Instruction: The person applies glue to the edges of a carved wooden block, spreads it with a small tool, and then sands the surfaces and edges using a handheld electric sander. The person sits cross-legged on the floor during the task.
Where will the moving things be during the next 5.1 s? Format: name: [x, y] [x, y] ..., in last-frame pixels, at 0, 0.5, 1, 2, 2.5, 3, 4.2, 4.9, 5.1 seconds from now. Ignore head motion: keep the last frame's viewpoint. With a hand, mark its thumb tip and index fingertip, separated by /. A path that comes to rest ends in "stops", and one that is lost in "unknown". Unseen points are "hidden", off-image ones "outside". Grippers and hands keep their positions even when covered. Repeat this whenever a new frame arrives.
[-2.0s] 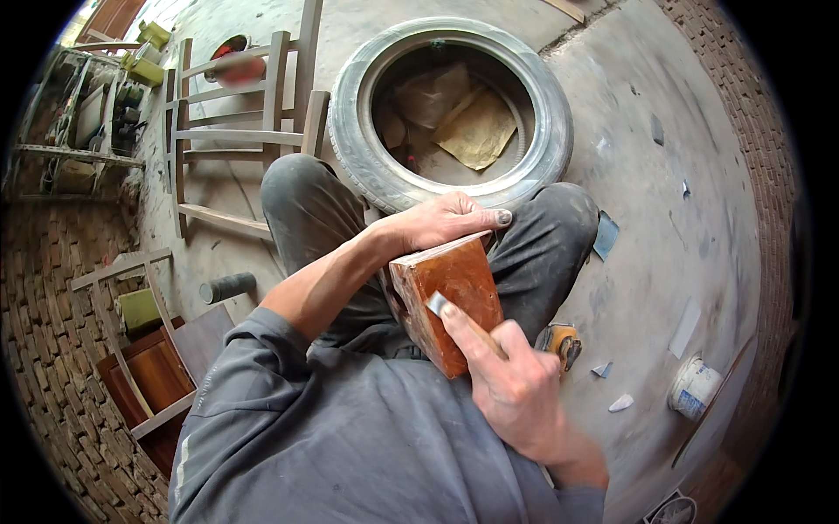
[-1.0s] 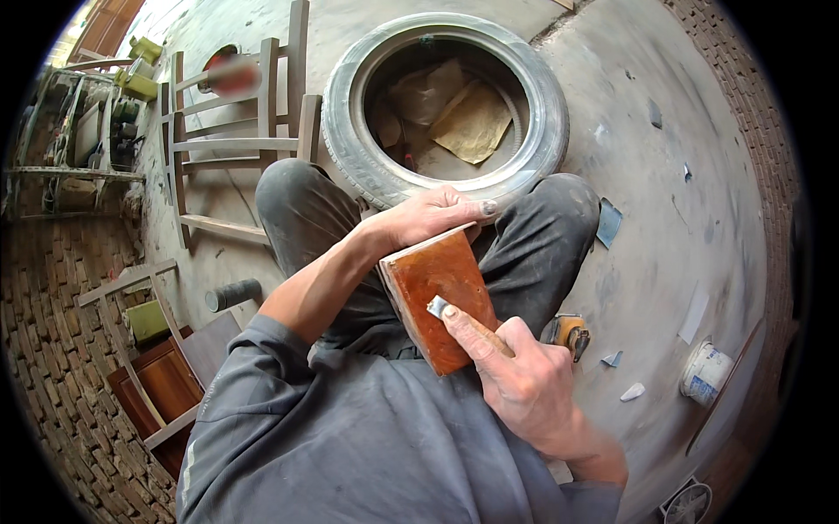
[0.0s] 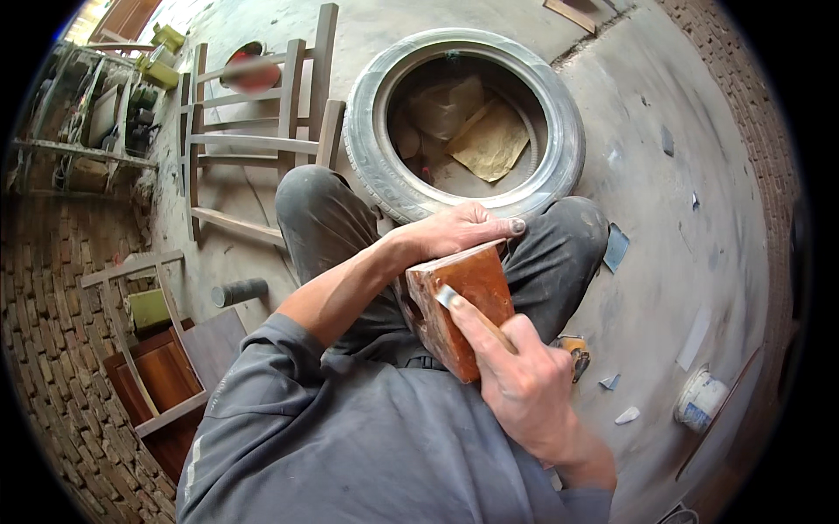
reddish-brown carved wooden box: [459, 304] [470, 306] [459, 314] [448, 312] [449, 307] [446, 311] [427, 262] [401, 231] [381, 197]
small wooden-handled scraper: [476, 318] [483, 332] [465, 274] [474, 306] [507, 307] [500, 300] [602, 265] hidden hidden
left hand: [517, 223]/[479, 256] [530, 226]/[488, 255] [535, 233]/[489, 260] [510, 226]/[472, 264] [501, 219]/[469, 259] [500, 227]/[466, 265] [444, 164]/[421, 205] [349, 147]/[357, 175] [336, 153]/[364, 159]
right hand: [487, 349]/[459, 304] [498, 366]/[475, 321] [491, 328]/[470, 278] [493, 344]/[465, 299] [514, 337]/[490, 294] [508, 327]/[479, 289] [603, 292]/[605, 261] [520, 327]/[520, 324] [514, 330]/[517, 327]

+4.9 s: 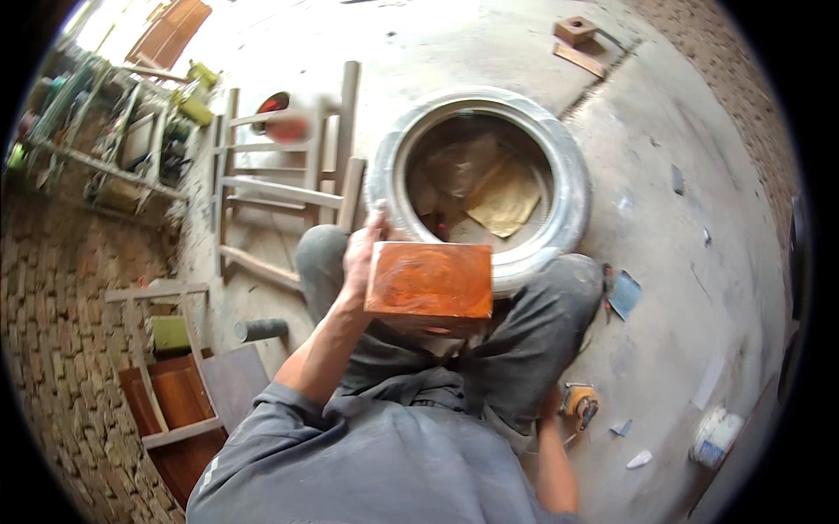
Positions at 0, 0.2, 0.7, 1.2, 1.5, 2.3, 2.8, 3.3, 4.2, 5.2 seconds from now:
reddish-brown carved wooden box: [429, 286] [414, 252] [463, 253] [467, 280] [459, 294] [450, 304] [460, 294] [474, 253] stops
yellow electric palm sander: [579, 405] [579, 405] [600, 406] [623, 423] [692, 415] [425, 258] [468, 286] [457, 280] [469, 280] [478, 277]
left hand: [385, 207]/[391, 233] [374, 211]/[399, 216] [378, 221]/[408, 246] [374, 251]/[421, 280] [368, 264]/[414, 292] [373, 275]/[418, 306] [374, 261]/[423, 292] [385, 228]/[432, 264] [399, 226]/[439, 267] [400, 224]/[440, 263]
right hand: [547, 379]/[548, 376] [543, 382]/[547, 379] [583, 421]/[607, 411] [631, 428]/[651, 426] [695, 438]/[724, 420] [528, 282]/[534, 223] [560, 306]/[573, 247] [528, 309]/[534, 249] [528, 297]/[526, 237] [535, 289]/[535, 232]

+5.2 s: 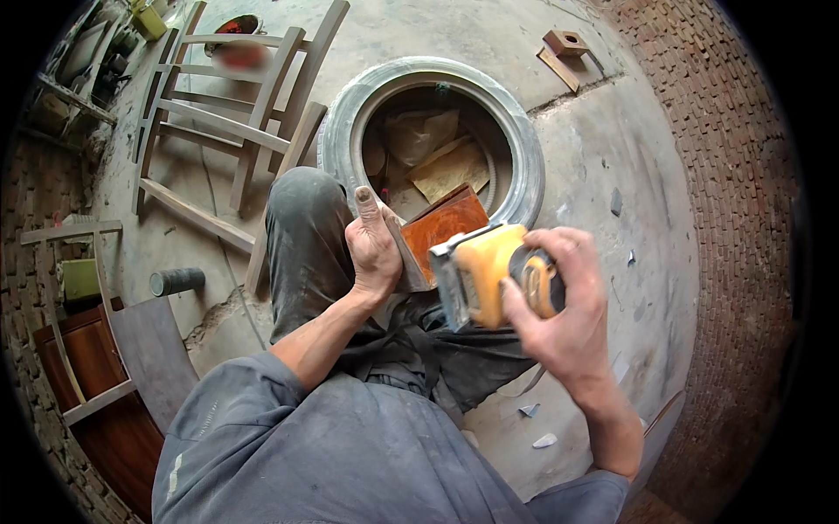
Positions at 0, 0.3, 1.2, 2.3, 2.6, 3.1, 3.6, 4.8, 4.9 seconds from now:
reddish-brown carved wooden box: [438, 233] [440, 232] [453, 235] [441, 230] [428, 255] [412, 287] [411, 290] [451, 293] [449, 268]
yellow electric palm sander: [493, 276] [475, 292] [522, 304] [467, 296] [476, 312] [452, 268] [451, 271] [554, 302] [558, 292]
left hand: [361, 191]/[388, 238] [359, 191]/[389, 238] [428, 241]/[432, 231] [440, 293]/[455, 268] [436, 322]/[453, 297] [412, 349]/[429, 319] [413, 349]/[426, 318] [441, 358]/[449, 327] [442, 332]/[449, 301]
right hand: [515, 287]/[531, 238] [498, 307]/[514, 255] [532, 332]/[542, 290] [486, 339]/[472, 302] [495, 344]/[497, 306] [471, 290]/[471, 256] [472, 297]/[475, 262] [580, 321]/[598, 290] [575, 316]/[594, 286]

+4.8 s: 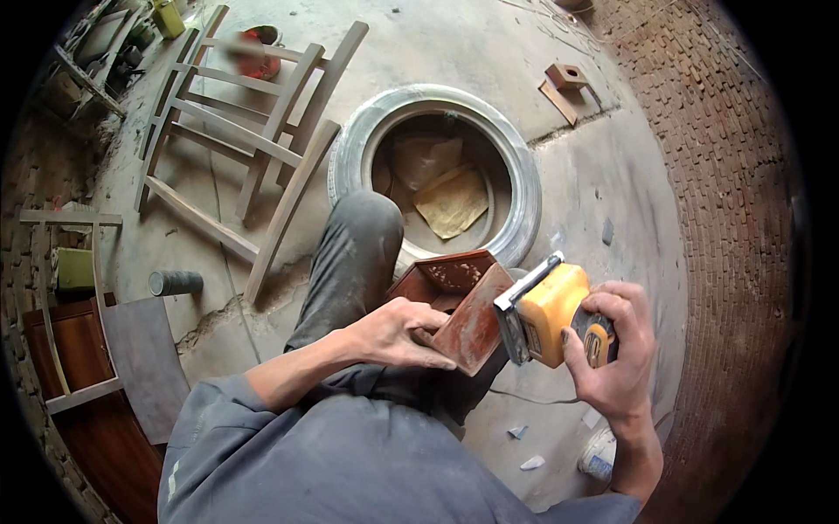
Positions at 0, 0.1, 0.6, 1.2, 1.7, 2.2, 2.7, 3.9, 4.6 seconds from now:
reddish-brown carved wooden box: [455, 308] [453, 285] [440, 288] [442, 290] [436, 293] [432, 271] [431, 276] [453, 266] [433, 267]
yellow electric palm sander: [553, 314] [556, 305] [500, 277] [495, 270] [474, 249] [458, 282] [455, 274] [442, 310] [453, 283]
left hand: [445, 368]/[452, 340] [445, 345]/[452, 316] [433, 349]/[441, 314] [438, 349]/[448, 311] [433, 349]/[443, 315] [435, 350]/[431, 329] [437, 346]/[442, 331] [432, 334]/[443, 316] [438, 345]/[444, 323]
right hand: [576, 332]/[593, 302] [571, 328]/[589, 299] [509, 310]/[511, 281] [513, 299]/[511, 272] [494, 274]/[492, 254] [480, 320]/[476, 297] [481, 305]/[476, 282] [465, 350]/[455, 333] [478, 314]/[472, 292]

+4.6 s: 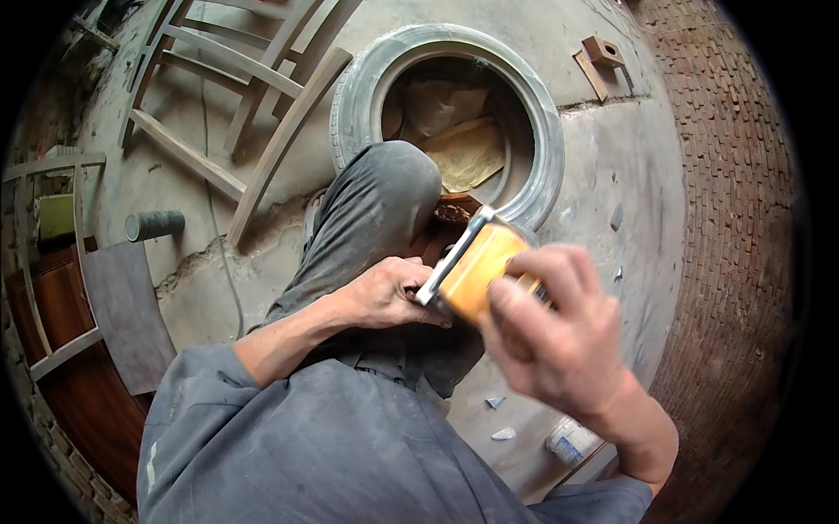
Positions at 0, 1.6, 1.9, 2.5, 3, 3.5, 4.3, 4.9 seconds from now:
reddish-brown carved wooden box: [448, 236] [450, 253] [451, 262] [455, 263] [461, 256] [460, 273] [438, 271] [433, 279]
yellow electric palm sander: [482, 271] [504, 279] [526, 255] [539, 242] [495, 373] [505, 357] [518, 297] [523, 287]
left hand: [442, 326]/[452, 302] [438, 324]/[441, 305] [437, 324]/[441, 305] [437, 324]/[445, 305] [446, 321]/[454, 304] [449, 334]/[468, 322] [442, 344]/[454, 335] [441, 346]/[456, 335]
right hand: [503, 312]/[507, 290] [520, 317]/[530, 296] [544, 281]/[558, 257] [554, 260]/[569, 235] [496, 404]/[516, 386] [505, 382]/[534, 361] [526, 317]/[555, 292] [532, 301]/[557, 278]

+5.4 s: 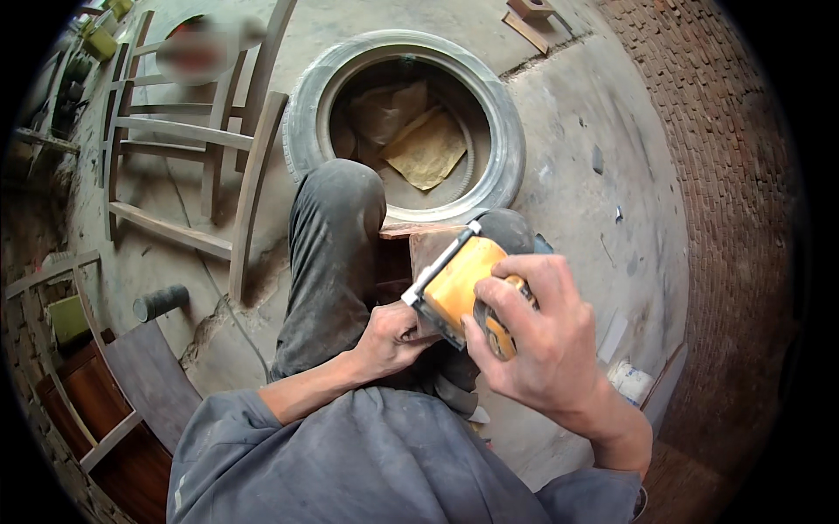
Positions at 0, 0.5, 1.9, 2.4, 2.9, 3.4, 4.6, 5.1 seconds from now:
yellow electric palm sander: [465, 288] [460, 282] [421, 276] [434, 317] [433, 325] [436, 285] [435, 295] [518, 322]
left hand: [435, 339]/[428, 328] [436, 338]/[438, 318] [434, 339]/[434, 325] [415, 331]/[421, 321] [413, 332]/[419, 320] [435, 331]/[432, 314] [428, 325]/[437, 305] [434, 332]/[434, 313]
right hand: [478, 320]/[484, 295] [482, 312]/[478, 295] [455, 316]/[440, 307] [470, 359]/[451, 355] [462, 361]/[447, 363] [467, 323]/[454, 311] [470, 334]/[457, 327] [532, 342]/[537, 321]

